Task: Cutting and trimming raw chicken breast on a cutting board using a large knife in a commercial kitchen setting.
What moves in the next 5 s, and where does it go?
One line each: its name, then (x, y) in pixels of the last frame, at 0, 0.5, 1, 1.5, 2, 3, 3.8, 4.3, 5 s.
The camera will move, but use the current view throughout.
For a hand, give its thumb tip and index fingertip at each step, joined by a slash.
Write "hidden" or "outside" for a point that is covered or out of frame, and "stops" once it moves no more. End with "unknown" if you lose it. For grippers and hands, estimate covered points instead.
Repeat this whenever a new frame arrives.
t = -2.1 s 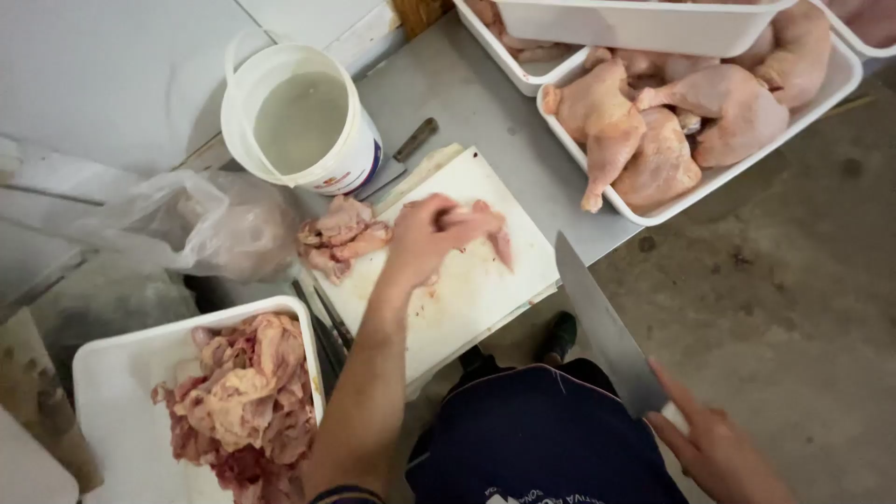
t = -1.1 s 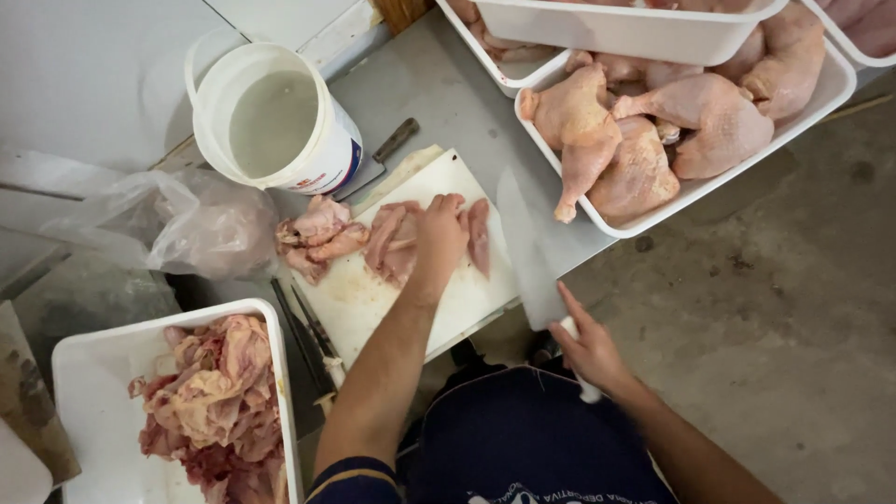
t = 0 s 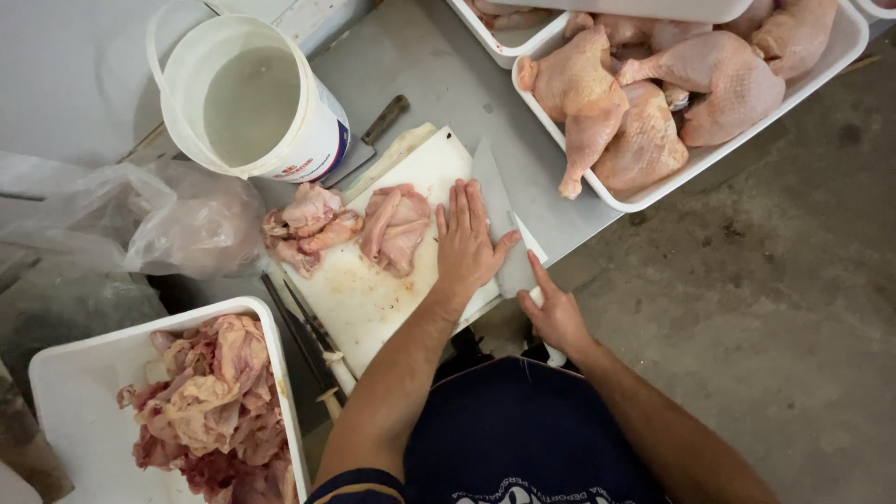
large white-handled knife: (514, 259) (519, 282) (526, 310) (560, 348) (551, 320) (523, 281) (591, 344) (620, 340) (659, 324)
small chicken breast piece: (474, 210) (474, 210) (474, 210) (475, 205) (475, 222) (471, 220) (470, 217) (480, 228) hidden
left hand: (521, 235)/(471, 186) (524, 236)/(471, 186) (521, 235)/(469, 187) (478, 212)/(468, 185) (460, 210)/(465, 194) (459, 204)/(460, 189) (452, 200)/(448, 198) (480, 213)/(481, 221) (415, 213)/(410, 209)
right hand: (519, 296)/(529, 250) (531, 321)/(536, 275) (539, 346)/(538, 297) (588, 389)/(584, 342) (570, 356)/(572, 304) (535, 313)/(541, 266) (617, 381)/(604, 324) (647, 378)/(638, 322) (698, 367)/(692, 312)

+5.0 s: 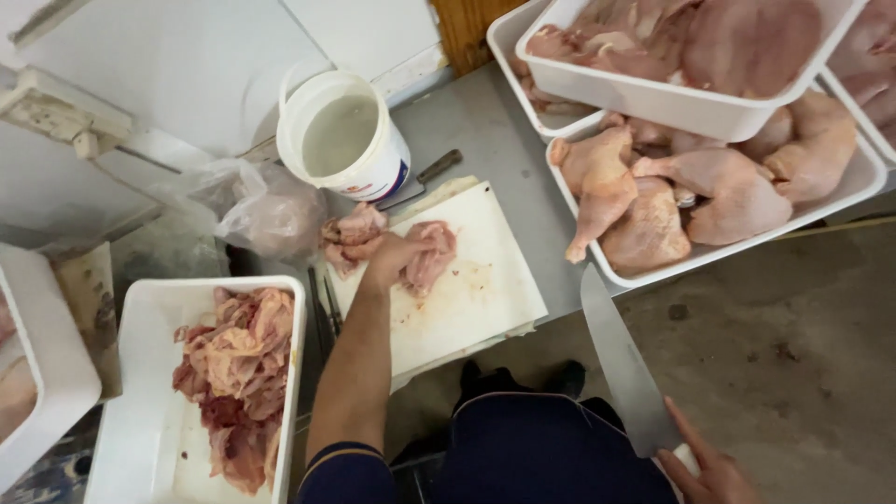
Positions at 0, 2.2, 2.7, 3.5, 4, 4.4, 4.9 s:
large white-handled knife: (636, 399) hidden hidden (675, 360) (630, 356) (580, 350) (481, 298)
large boneless chicken breast: (752, 45) (747, 46) outside (449, 249) (460, 259) (443, 264) (458, 266)
left hand: (437, 243)/(435, 240) (752, 40)/outside outside (436, 236)/(426, 222) (449, 249)/(458, 239) (415, 253)/(404, 238) (446, 258)/(417, 221)

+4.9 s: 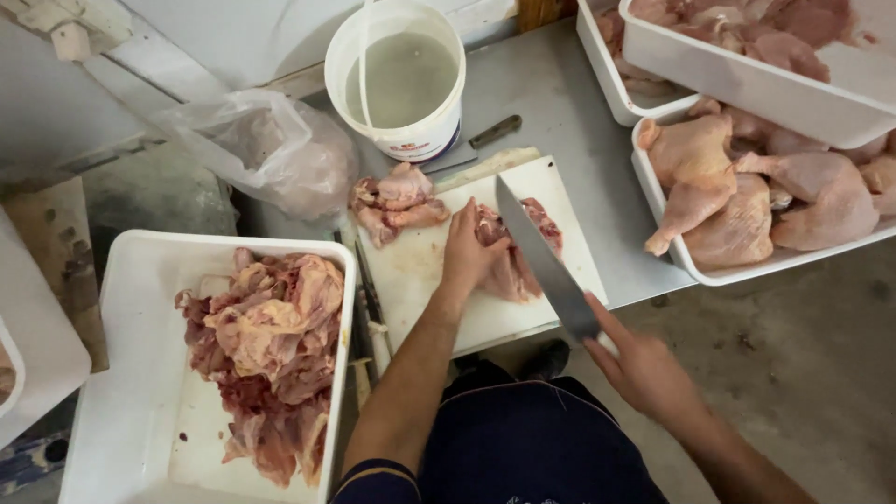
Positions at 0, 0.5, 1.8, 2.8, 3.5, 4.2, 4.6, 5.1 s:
large white-handled knife: (564, 293) (544, 274) (608, 411) (634, 372) (686, 377) (688, 358) (665, 342) (546, 274)
large boneless chicken breast: (518, 252) (526, 251) (524, 257) (489, 264) (536, 235) (523, 233) (518, 238) (514, 242)
left hand: (506, 242)/(474, 198) (513, 248)/(489, 214) (538, 226)/(522, 218) (457, 300)/(434, 273) (534, 232)/(526, 215) (528, 241)/(539, 205) (516, 233)/(512, 211) (512, 250)/(503, 221)
right hand: (591, 352)/(591, 296) (569, 327)/(560, 273) (635, 482)/(632, 422) (672, 435)/(666, 380) (714, 442)/(719, 385) (717, 426)/(719, 365) (695, 396)/(689, 339) (558, 314)/(561, 266)

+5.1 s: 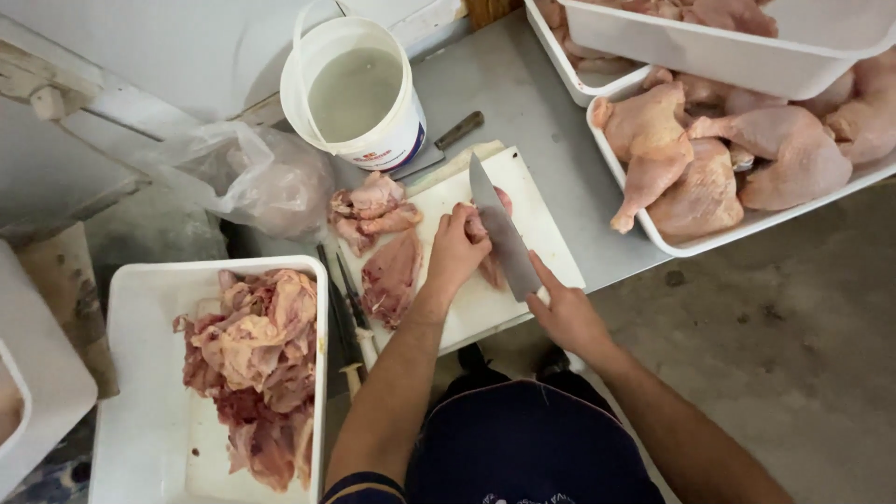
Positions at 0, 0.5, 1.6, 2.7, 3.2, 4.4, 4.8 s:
large white-handled knife: (517, 263) (538, 334) (528, 320) (489, 281) (543, 363) (569, 266) (548, 238)
large boneless chicken breast: (489, 235) (487, 234) (495, 232) (495, 232) (495, 232) (502, 267) (504, 263)
small oval chicken slice: hidden hidden hidden (448, 243) (443, 198) stops
left hand: (486, 243)/(475, 216) (472, 231)/(465, 208) (514, 234)/(489, 201) (450, 238)/(449, 235) (448, 211)/(422, 194) (509, 228)/(519, 211) (536, 290)/(522, 243)
right hand: (532, 302)/(532, 254) (552, 390)/(560, 336) (546, 361)/(545, 312) (492, 316)/(503, 273) (560, 425)/(571, 371) (564, 295)/(578, 253) (550, 272)/(566, 231)

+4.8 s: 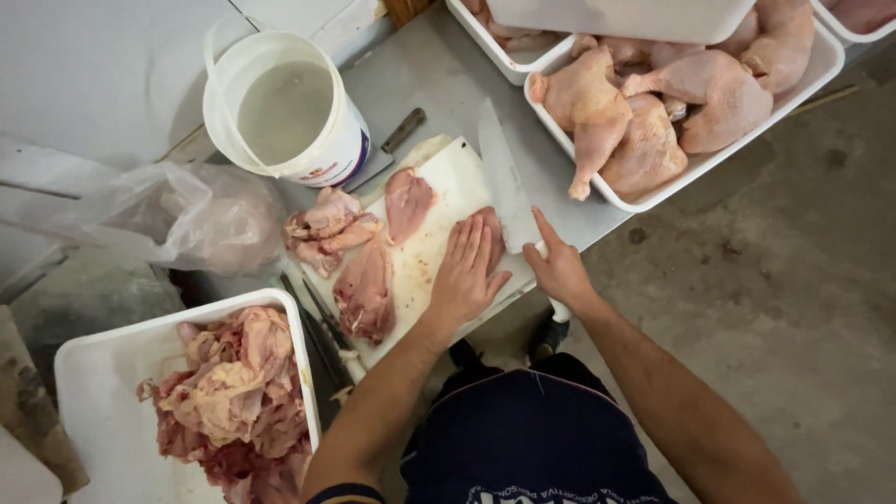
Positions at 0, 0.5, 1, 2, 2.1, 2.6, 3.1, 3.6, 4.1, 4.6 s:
large white-handled knife: (515, 217) (503, 254) (497, 297) (553, 364) (527, 333) (538, 378) (525, 229) (519, 219) (512, 254) (514, 301)
thin chicken cutlet: hidden hidden hidden (440, 247) (427, 261) (411, 264) (403, 274) (405, 286) stops
left hand: (514, 270)/(490, 227) (518, 272)/(491, 223) (518, 280)/(488, 225) (423, 252)/(427, 246) (407, 252)/(409, 247) (393, 239)/(407, 244) (419, 305)/(395, 289) (525, 266)/(494, 225) (532, 267)/(493, 217) (531, 267)/(491, 217)
right hand: (524, 250)/(531, 207) (515, 289)/(521, 246) (510, 327)/(512, 286) (580, 406)/(576, 354) (546, 373)/(548, 326) (571, 419)/(560, 368) (536, 266)/(542, 223) (527, 250)/(532, 207) (529, 288)/(528, 249) (533, 330)/(527, 286)

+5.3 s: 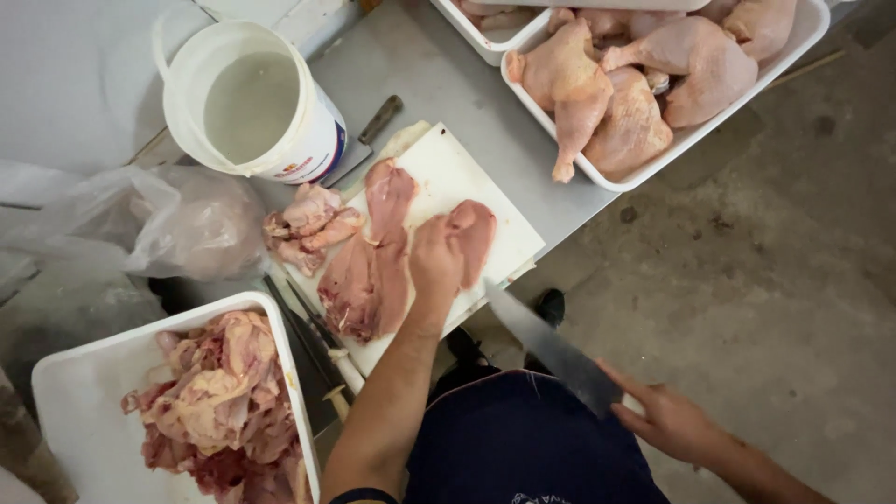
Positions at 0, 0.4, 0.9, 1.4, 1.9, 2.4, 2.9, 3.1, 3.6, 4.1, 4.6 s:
large white-handled knife: (574, 368) (487, 296) (460, 274) (554, 318) (514, 212) (509, 229) (510, 280) (520, 301) (586, 358) (500, 293) (473, 258)
thin chicken cutlet: (451, 228) (428, 250) (426, 246) (391, 279) stops
thin chicken cutlet: hidden hidden hidden hidden hidden hidden hidden hidden (462, 230) (440, 251) (436, 249)
left hand: (444, 230)/(450, 217) (402, 240)/(403, 239) (406, 240)/(400, 235) (373, 275)/(357, 246) (506, 242)/(478, 206) (525, 242)/(483, 197) (528, 246)/(482, 197) (518, 240)/(483, 199) (463, 232)/(468, 221) (424, 238)/(418, 229) (418, 240)/(408, 228)
right hand: (611, 406)/(593, 356) (516, 331)/(512, 287) (477, 316)/(477, 266) (580, 367)/(583, 315) (521, 247)/(528, 204) (527, 262)/(527, 220) (530, 311)/(525, 266) (543, 335)/(535, 289) (621, 397)/(609, 344) (522, 328)/(519, 282) (492, 297)/(490, 250)

